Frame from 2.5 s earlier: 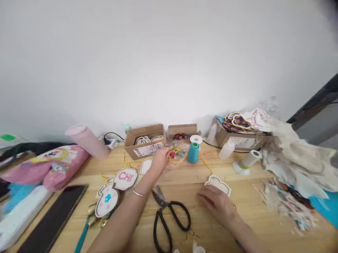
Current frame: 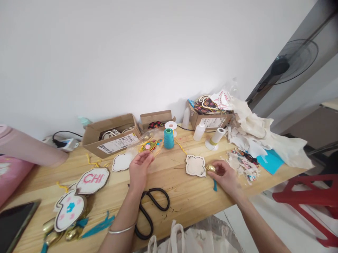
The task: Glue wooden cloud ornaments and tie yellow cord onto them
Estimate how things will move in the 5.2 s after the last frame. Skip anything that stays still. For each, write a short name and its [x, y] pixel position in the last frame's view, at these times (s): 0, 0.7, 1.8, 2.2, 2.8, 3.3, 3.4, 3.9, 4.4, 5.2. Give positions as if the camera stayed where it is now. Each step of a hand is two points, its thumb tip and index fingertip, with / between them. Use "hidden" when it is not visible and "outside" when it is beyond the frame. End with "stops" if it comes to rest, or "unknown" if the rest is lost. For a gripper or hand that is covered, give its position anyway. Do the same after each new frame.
white squeeze glue bottle with yellow label: [200, 131] [200, 131] [195, 132] [205, 141] [228, 161] [216, 147] [214, 142] [204, 147] [199, 148] [201, 149]
wooden cloud ornament with gold bell and teal tassel: [195, 166] [190, 169] stops
left hand: [152, 155]/[150, 152] [153, 160]/[155, 154] [158, 160]/[160, 166] [151, 157]/[153, 166] [193, 182]/[195, 181] [189, 186]/[190, 190] [185, 184]/[187, 187] [191, 184]/[193, 175] stops
right hand: [209, 172]/[213, 168] [198, 166]/[199, 168] [193, 133]/[198, 125] unknown

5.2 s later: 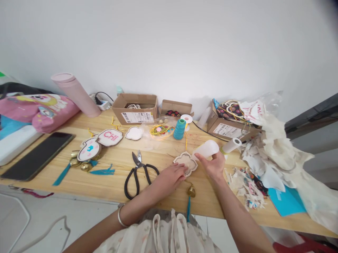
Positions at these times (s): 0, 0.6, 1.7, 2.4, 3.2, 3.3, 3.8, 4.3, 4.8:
white squeeze glue bottle with yellow label: [206, 150] [203, 152] [206, 151] [206, 153] [206, 154] [206, 154] [210, 151] [219, 147] [223, 150]
left hand: [184, 177]/[189, 169] [184, 176]/[189, 169] [184, 176]/[189, 169] [183, 176]/[189, 169] [183, 176]/[188, 169] [183, 176]/[188, 169] [184, 177]/[188, 169] [188, 162]/[187, 165] [182, 152]/[184, 152]
right hand: [195, 153]/[201, 149] [193, 154]/[200, 149] [197, 154]/[201, 151] [195, 155]/[200, 150] [195, 156]/[200, 151] [195, 156]/[200, 151] [199, 154]/[204, 151] [218, 145]/[217, 143] [231, 152]/[218, 144]

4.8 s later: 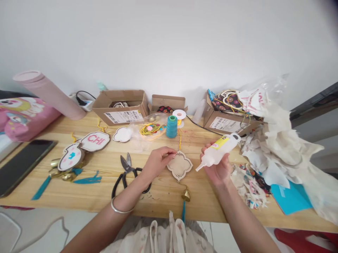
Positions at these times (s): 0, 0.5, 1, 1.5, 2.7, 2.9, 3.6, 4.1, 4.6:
white squeeze glue bottle with yellow label: [218, 150] [206, 150] [197, 153] [188, 159] [198, 153] [209, 149] [189, 153] [189, 160] [186, 160]
left hand: [174, 154]/[177, 153] [173, 168]/[177, 168] [166, 169]/[171, 168] [164, 178]/[172, 172] [164, 178]/[172, 171] [164, 178]/[172, 171] [165, 180]/[175, 172] stops
right hand: [228, 153]/[213, 142] [194, 154]/[199, 150] [183, 161]/[186, 155] [175, 168]/[179, 156] [187, 158]/[193, 151] [196, 152]/[202, 148] [178, 160]/[184, 156] [175, 167]/[181, 158] [174, 168]/[180, 159]

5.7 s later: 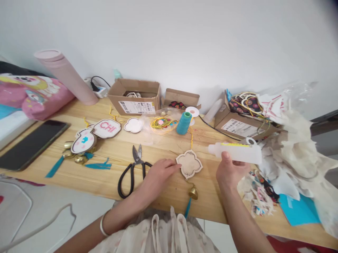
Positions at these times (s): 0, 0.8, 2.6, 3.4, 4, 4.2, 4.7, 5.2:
white squeeze glue bottle with yellow label: [236, 153] [242, 157] [240, 150] [225, 147] [225, 147] [226, 147] [231, 147] [235, 147]
left hand: [176, 170]/[184, 165] [196, 158]/[197, 156] [138, 121]/[136, 118] [157, 125]/[161, 123] [157, 125]/[158, 129] [156, 125]/[157, 129] [156, 117]/[154, 117] [179, 162]/[180, 163]
right hand: [222, 149]/[229, 144] [227, 156]/[232, 144] [227, 151]/[233, 143] [214, 146]/[221, 138] [215, 148]/[220, 140] [216, 147]/[219, 139] [220, 147]/[224, 140] [225, 148]/[228, 139]

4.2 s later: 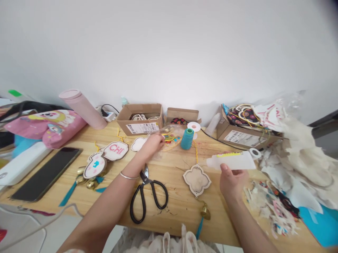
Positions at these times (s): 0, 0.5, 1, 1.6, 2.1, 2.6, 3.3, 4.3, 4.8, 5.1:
white squeeze glue bottle with yellow label: [232, 161] [237, 160] [241, 160] [243, 161] [244, 162] [245, 162] [242, 160] [223, 157] [216, 160] [217, 161]
left hand: [162, 142]/[163, 147] [162, 136]/[159, 136] [188, 179]/[188, 180] [189, 178]/[190, 180] [186, 189]/[187, 190] [185, 191]/[186, 192] [184, 197]/[186, 199] [190, 198]/[192, 199] [193, 207]/[197, 210] [197, 208]/[196, 209]
right hand: [222, 161]/[224, 152] [226, 162]/[229, 154] [230, 162]/[232, 152] [233, 163]/[235, 153] [234, 164]/[236, 153] [235, 164]/[238, 152] [231, 161]/[230, 155] [217, 156]/[217, 153] [206, 166]/[209, 157] [206, 166]/[210, 160]

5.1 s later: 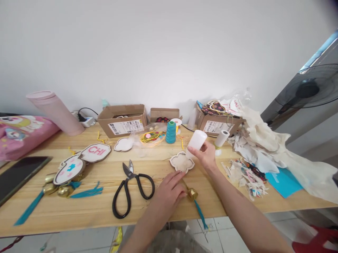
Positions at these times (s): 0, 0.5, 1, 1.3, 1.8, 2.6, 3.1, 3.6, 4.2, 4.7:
white squeeze glue bottle with yellow label: [196, 143] [195, 144] [193, 145] [192, 145] [191, 148] [191, 147] [191, 147] [202, 141] [206, 140] [208, 140]
right hand: [188, 148]/[191, 144] [186, 149]/[190, 145] [183, 151]/[189, 147] [183, 151]/[189, 147] [182, 154]/[188, 148] [181, 154]/[188, 149] [182, 154]/[188, 149] [193, 144]/[198, 141] [196, 142]/[201, 139] [198, 142]/[202, 139]

